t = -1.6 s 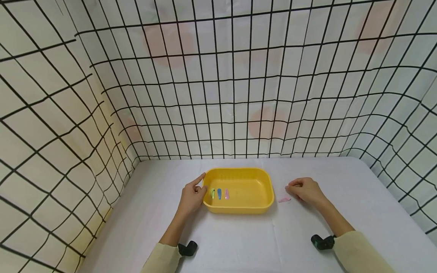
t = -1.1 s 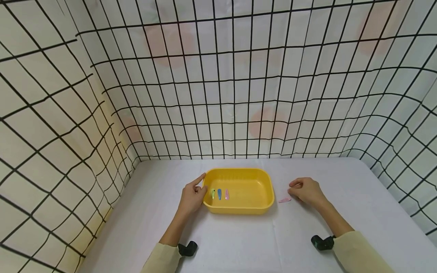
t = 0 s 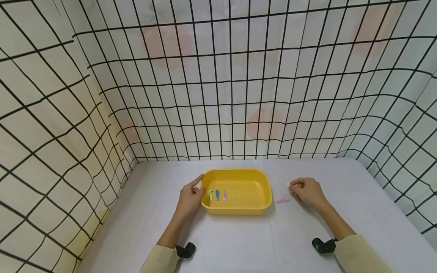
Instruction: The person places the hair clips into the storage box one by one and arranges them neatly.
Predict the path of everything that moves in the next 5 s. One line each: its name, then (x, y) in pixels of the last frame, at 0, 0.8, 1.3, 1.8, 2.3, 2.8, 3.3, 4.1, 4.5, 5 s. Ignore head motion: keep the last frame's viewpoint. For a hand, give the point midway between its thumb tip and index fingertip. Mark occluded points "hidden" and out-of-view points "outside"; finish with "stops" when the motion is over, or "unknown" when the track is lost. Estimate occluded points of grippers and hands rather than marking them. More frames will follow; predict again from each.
white hair clip: (287, 187) (283, 178) (274, 174) (260, 173) (245, 177) (239, 180) (232, 185) (232, 194) stops
right hand: (292, 186) (287, 176) (278, 173) (265, 172) (250, 178) (242, 180) (237, 185) (235, 193) stops

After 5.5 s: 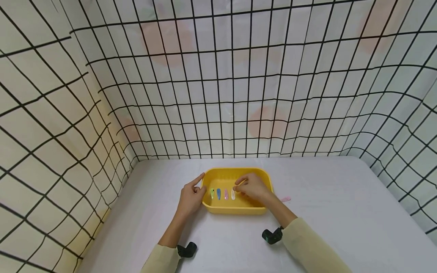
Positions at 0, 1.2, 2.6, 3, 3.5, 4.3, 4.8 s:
pink hair clip: (285, 199) (285, 199) (283, 196) (283, 197) (286, 197) (288, 195) (288, 188)
right hand: (238, 187) (275, 179) (288, 199) (287, 200) (289, 198) (291, 195) (291, 187)

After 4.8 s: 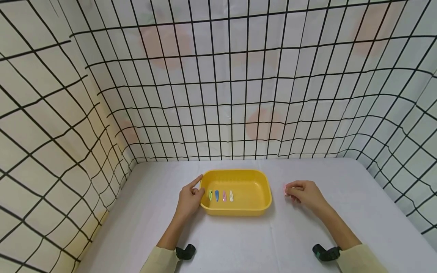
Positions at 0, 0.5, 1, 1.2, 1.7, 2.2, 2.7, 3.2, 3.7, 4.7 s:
pink hair clip: (285, 190) (281, 183) (273, 179) (269, 178) (254, 177) (242, 179) (237, 183) (237, 191) (238, 195) (238, 197)
right hand: (288, 189) (284, 179) (276, 175) (272, 175) (258, 176) (246, 179) (241, 184) (241, 190) (241, 195) (241, 196)

